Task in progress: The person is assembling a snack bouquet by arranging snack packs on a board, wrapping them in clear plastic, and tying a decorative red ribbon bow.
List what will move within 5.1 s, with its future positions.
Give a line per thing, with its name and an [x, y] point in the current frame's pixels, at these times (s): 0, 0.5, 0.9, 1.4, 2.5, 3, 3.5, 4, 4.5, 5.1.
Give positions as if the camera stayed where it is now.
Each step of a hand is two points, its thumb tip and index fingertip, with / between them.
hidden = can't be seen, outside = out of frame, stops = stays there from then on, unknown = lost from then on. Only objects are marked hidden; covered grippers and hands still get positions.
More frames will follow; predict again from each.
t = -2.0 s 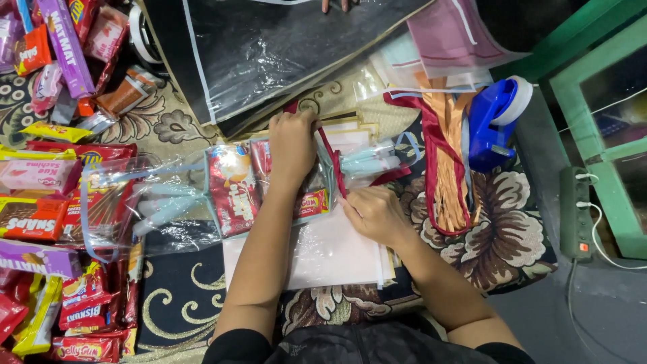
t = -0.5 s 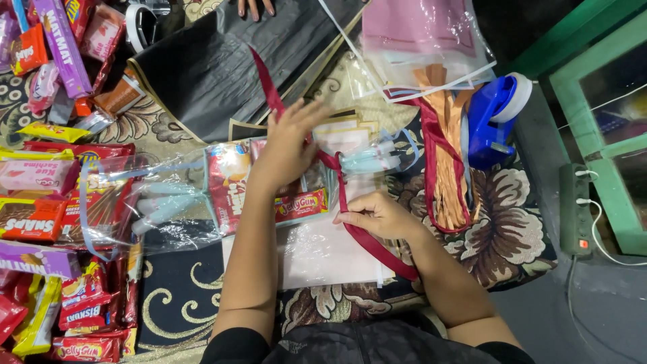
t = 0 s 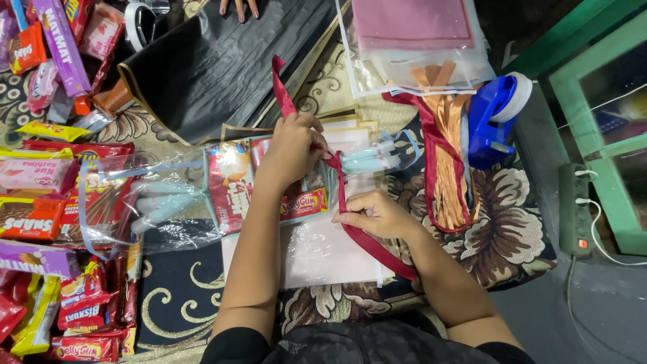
red satin ribbon: [335, 163] [338, 165] [338, 165] [338, 167] [338, 178] [341, 181] [341, 179] [339, 181] [331, 167] [332, 162]
left hand: [321, 158]/[323, 153] [324, 166]/[327, 165] [330, 154]/[330, 150] [335, 168]/[338, 154] [336, 154]/[336, 154] [337, 154]/[335, 158] [334, 155]/[336, 155] [339, 163]/[336, 160] [337, 185]/[337, 157] [340, 177]/[338, 154]
right hand: [332, 220]/[356, 231] [335, 220]/[361, 230] [335, 220]/[364, 227] [338, 217]/[359, 225] [337, 194]/[338, 192] [346, 195]/[351, 190] [340, 193]/[340, 186] [338, 197]/[346, 204] [334, 204]/[337, 198] [336, 197]/[341, 202]

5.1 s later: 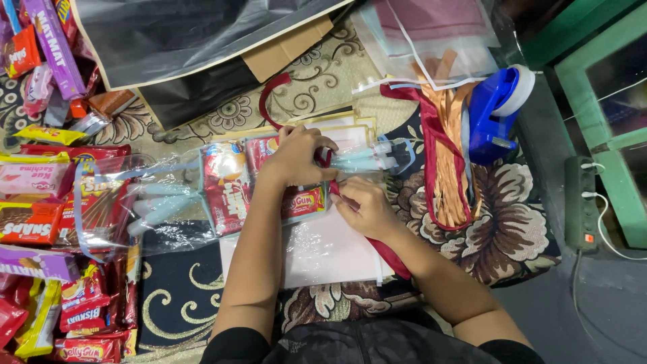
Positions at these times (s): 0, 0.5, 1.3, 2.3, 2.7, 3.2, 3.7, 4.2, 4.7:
red satin ribbon: [328, 160] [331, 165] [329, 164] [328, 161] [329, 160] [330, 167] [339, 191] stops
left hand: [336, 175]/[335, 152] [317, 160]/[331, 147] [323, 152]/[332, 149] [315, 124]/[312, 123] [304, 110]/[305, 110] [325, 151]/[328, 143] [335, 185]/[336, 155] [335, 183]/[338, 161] [336, 182]/[338, 171]
right hand: [333, 196]/[338, 201] [336, 190]/[340, 198] [337, 189]/[345, 199] [336, 206]/[348, 211] [345, 218]/[361, 227] [370, 173]/[382, 181] [379, 148]/[390, 135] [388, 150]/[399, 134] [393, 156]/[395, 134]

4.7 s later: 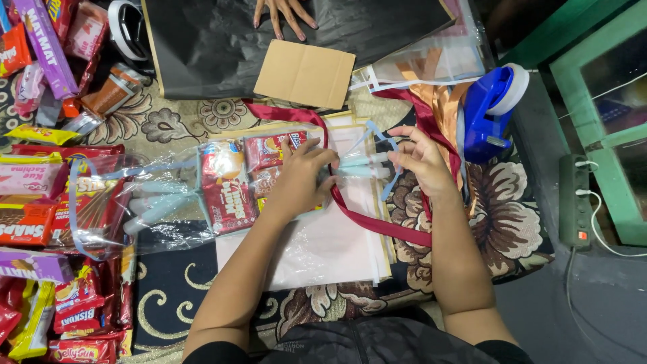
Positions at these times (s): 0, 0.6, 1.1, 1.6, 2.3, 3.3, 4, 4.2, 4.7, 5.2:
red satin ribbon: [327, 144] [327, 144] [327, 144] [327, 144] [327, 144] [327, 144] [332, 162] [331, 161] [357, 151] [357, 150]
snack bouquet wrapped in clear plastic: [252, 185] [253, 184] [252, 184] [253, 183] [254, 181] [255, 182] [247, 181] [254, 182] [274, 189] [282, 190]
left hand: [333, 181]/[336, 170] [338, 169]/[335, 168] [338, 178]/[338, 177] [342, 179]/[346, 171] [345, 176]/[347, 172] [345, 173]/[346, 169] [306, 135]/[302, 121] [294, 131]/[266, 131] [322, 129]/[304, 119] [340, 131]/[347, 135]
right hand: [391, 155]/[392, 132] [386, 159]/[393, 134] [389, 162]/[391, 138] [388, 142]/[390, 132] [387, 139]/[385, 138] [390, 193]/[388, 189] [335, 211]/[337, 190] [332, 208]/[336, 177] [367, 188]/[367, 166] [369, 181]/[367, 177]

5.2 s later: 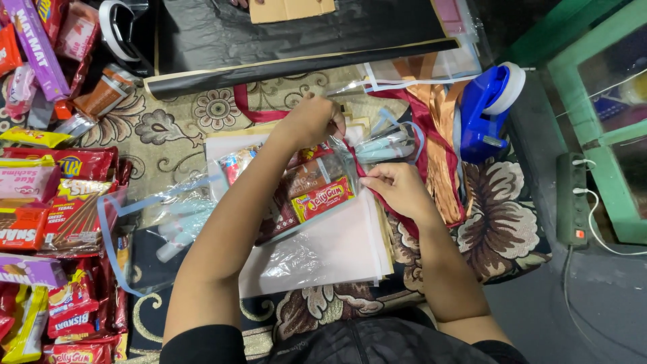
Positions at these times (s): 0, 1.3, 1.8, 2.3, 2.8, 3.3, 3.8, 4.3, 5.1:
left hand: [336, 133]/[343, 137] [325, 114]/[330, 111] [319, 127]/[330, 119] [331, 119]/[336, 117] [321, 123]/[325, 115] [330, 138]/[334, 126] [334, 134]/[338, 121] [336, 136]/[339, 120] [335, 127]/[327, 122]
right hand: [365, 183]/[363, 179] [377, 185]/[379, 171] [378, 185]/[378, 177] [379, 192]/[377, 182] [385, 189]/[383, 181] [383, 176]/[383, 169] [386, 193]/[380, 187] [375, 193]/[377, 175] [374, 199]/[374, 189]

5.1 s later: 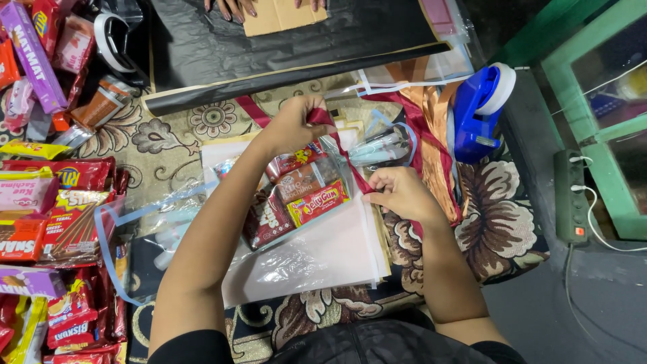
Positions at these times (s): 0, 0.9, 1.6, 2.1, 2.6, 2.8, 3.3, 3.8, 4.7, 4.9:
left hand: [328, 132]/[319, 127] [331, 126]/[349, 103] [322, 111]/[319, 93] [331, 125]/[330, 102] [338, 129]/[348, 119] [339, 131]/[343, 120] [337, 127]/[340, 114] [336, 129]/[345, 111] [337, 131]/[337, 123] [341, 129]/[338, 124]
right hand: [369, 202]/[368, 192] [359, 150]/[356, 144] [339, 143]/[344, 133] [348, 135]/[349, 128] [344, 145]/[344, 133] [343, 148]/[344, 136] [345, 153]/[347, 127] [339, 145]/[339, 136] [346, 131]/[346, 118] [350, 128]/[351, 117]

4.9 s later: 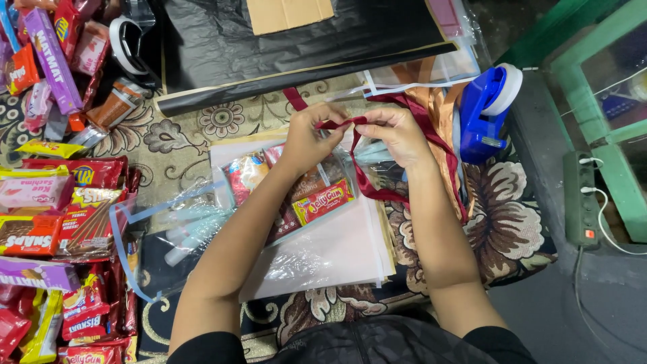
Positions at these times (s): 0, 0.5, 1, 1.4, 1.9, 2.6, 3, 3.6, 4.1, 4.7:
left hand: [347, 129]/[344, 124] [336, 120]/[336, 116] [348, 135]/[351, 130] [355, 143]/[352, 140] [352, 145]/[350, 142] [351, 144]/[350, 141] [354, 144]/[349, 143] [352, 146]/[351, 143] [354, 147]/[353, 146] [347, 151]/[353, 151]
right hand: [356, 128]/[357, 117] [354, 133]/[356, 124] [350, 132]/[354, 115] [353, 121]/[360, 109] [368, 126]/[383, 121] [370, 193]/[366, 185] [365, 187]/[363, 178] [360, 148]/[362, 143] [363, 150]/[368, 150] [360, 147]/[363, 149]

